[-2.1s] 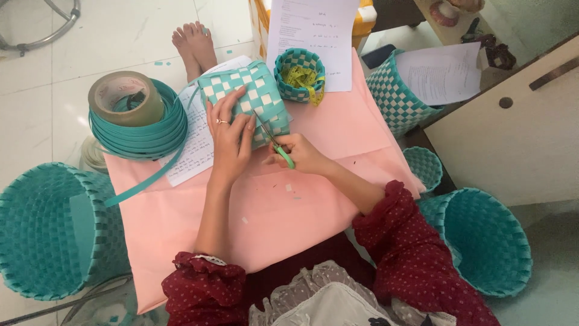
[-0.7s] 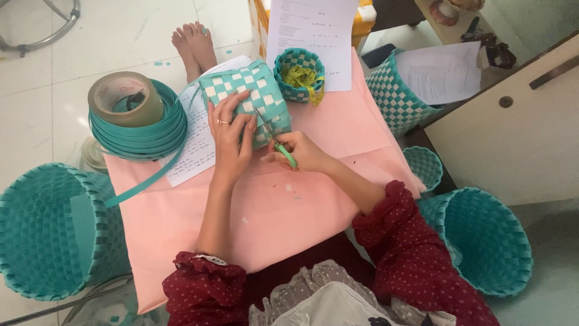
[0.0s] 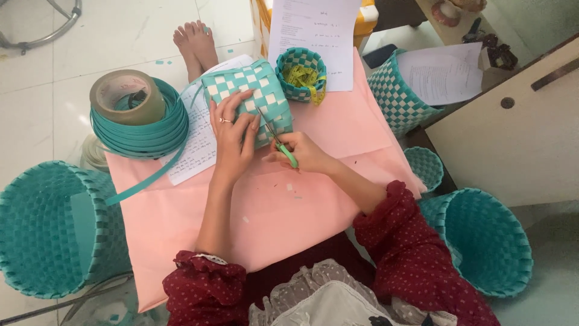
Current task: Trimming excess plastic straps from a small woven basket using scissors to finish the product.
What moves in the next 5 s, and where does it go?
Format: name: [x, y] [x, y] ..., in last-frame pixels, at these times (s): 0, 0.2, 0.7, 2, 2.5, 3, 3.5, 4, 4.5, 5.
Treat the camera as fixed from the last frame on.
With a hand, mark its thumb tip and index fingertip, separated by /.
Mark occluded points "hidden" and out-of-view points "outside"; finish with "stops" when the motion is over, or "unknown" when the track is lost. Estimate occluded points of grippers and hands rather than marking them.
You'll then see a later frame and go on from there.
green-handled scissors: [276, 141] [276, 141] [275, 141] [275, 139] [269, 167] [263, 177] [256, 182] stops
left hand: [259, 117]/[259, 128] [259, 117]/[258, 128] [258, 116]/[257, 128] [260, 120]/[257, 134] [235, 110]/[239, 125] [236, 107]/[238, 124] [231, 106]/[238, 126] [237, 111]/[240, 136] [238, 110]/[247, 117] [212, 106]/[203, 92]
right hand: [267, 157]/[282, 157] [267, 157]/[282, 158] [267, 156]/[279, 156] [266, 156]/[278, 155] [264, 184]/[259, 156] [278, 202]/[258, 154] [265, 180]/[255, 168] [286, 115]/[294, 94] [283, 118]/[283, 103] [282, 119]/[282, 105]

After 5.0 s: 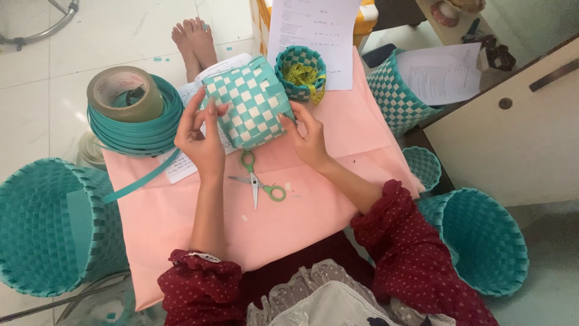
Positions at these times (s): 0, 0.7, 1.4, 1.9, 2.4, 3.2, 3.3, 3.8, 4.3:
left hand: [212, 104]/[203, 90] [209, 101]/[199, 91] [202, 101]/[199, 98] [193, 101]/[196, 99] [200, 101]/[199, 103] [194, 114]/[181, 96] [200, 117]/[184, 96] [207, 125]/[196, 98] [201, 117]/[186, 97]

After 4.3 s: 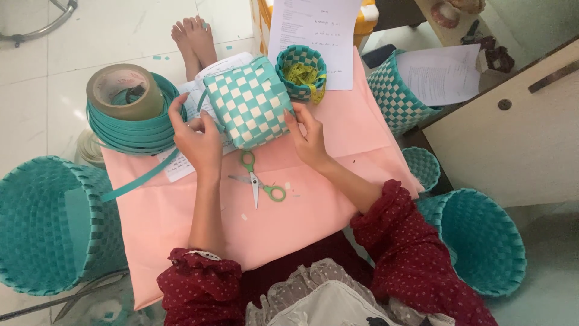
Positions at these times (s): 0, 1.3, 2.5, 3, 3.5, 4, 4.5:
small teal and white checkered woven basket: [249, 102] [249, 102] [244, 114] [248, 115] stops
left hand: [202, 116]/[187, 96] [224, 99]/[197, 106] [235, 105]/[205, 101] [245, 104]/[204, 96] [242, 103]/[204, 97] [243, 104]/[204, 100] [247, 105]/[204, 96]
right hand: [287, 114]/[280, 107] [289, 114]/[280, 110] [288, 118]/[280, 112] [282, 122]/[290, 121] [286, 118]/[289, 121] [282, 120]/[287, 125] [279, 121]/[285, 129]

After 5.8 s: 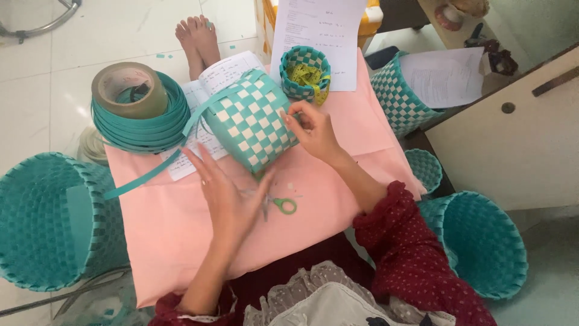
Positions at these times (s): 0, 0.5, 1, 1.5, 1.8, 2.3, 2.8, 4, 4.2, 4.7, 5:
left hand: [274, 170]/[209, 141] [291, 99]/[278, 88] [289, 97]/[276, 93] [279, 84]/[273, 92] [283, 88]/[276, 95] [281, 86]/[272, 96] [281, 88]/[271, 97] [244, 125]/[201, 103] [244, 132]/[181, 114] [258, 142]/[196, 114] [264, 147]/[189, 115]
right hand: [287, 115]/[289, 115] [287, 123]/[290, 118] [276, 120]/[281, 122] [275, 117]/[280, 121] [273, 120]/[279, 123] [295, 112]/[289, 103] [281, 120]/[286, 128] [289, 109]/[291, 115] [289, 109]/[291, 116] [291, 113]/[293, 118] [289, 116]/[291, 121]

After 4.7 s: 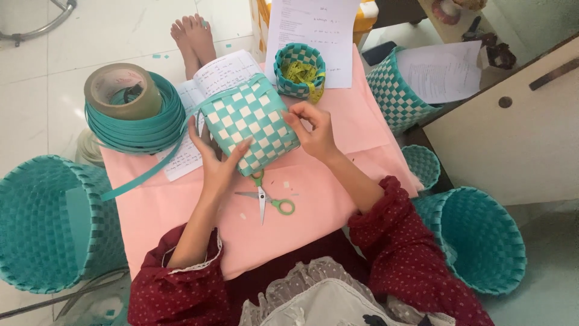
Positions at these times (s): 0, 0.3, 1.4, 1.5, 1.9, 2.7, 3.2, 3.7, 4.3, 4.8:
small teal and white checkered woven basket: [250, 123] [247, 124] [238, 120] stops
left hand: [255, 144]/[191, 117] [260, 149]/[184, 117] [254, 158]/[168, 123] [251, 155]/[168, 122] [253, 149]/[167, 120] stops
right hand: [286, 114]/[289, 120] [285, 117]/[287, 122] [283, 131]/[282, 133] [279, 128]/[278, 131] [274, 128]/[275, 130] [271, 132]/[277, 135] stops

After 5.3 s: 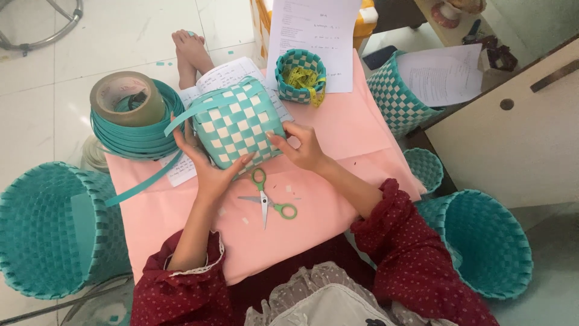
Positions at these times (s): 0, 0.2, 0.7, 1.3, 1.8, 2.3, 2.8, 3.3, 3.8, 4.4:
left hand: [254, 156]/[174, 126] [253, 157]/[174, 126] [254, 156]/[174, 125] [255, 157]/[174, 127] [255, 156]/[173, 126] [254, 156]/[174, 126] [254, 156]/[174, 126] [255, 156]/[174, 124] [258, 160]/[178, 122] [264, 160]/[188, 121]
right hand: [271, 134]/[280, 144] [271, 134]/[281, 143] [272, 135]/[281, 144] [273, 135]/[281, 144] [272, 134]/[281, 144] [272, 134]/[280, 143] [273, 134]/[280, 143] [280, 129]/[284, 143] [284, 121]/[281, 131] [281, 127]/[284, 130]

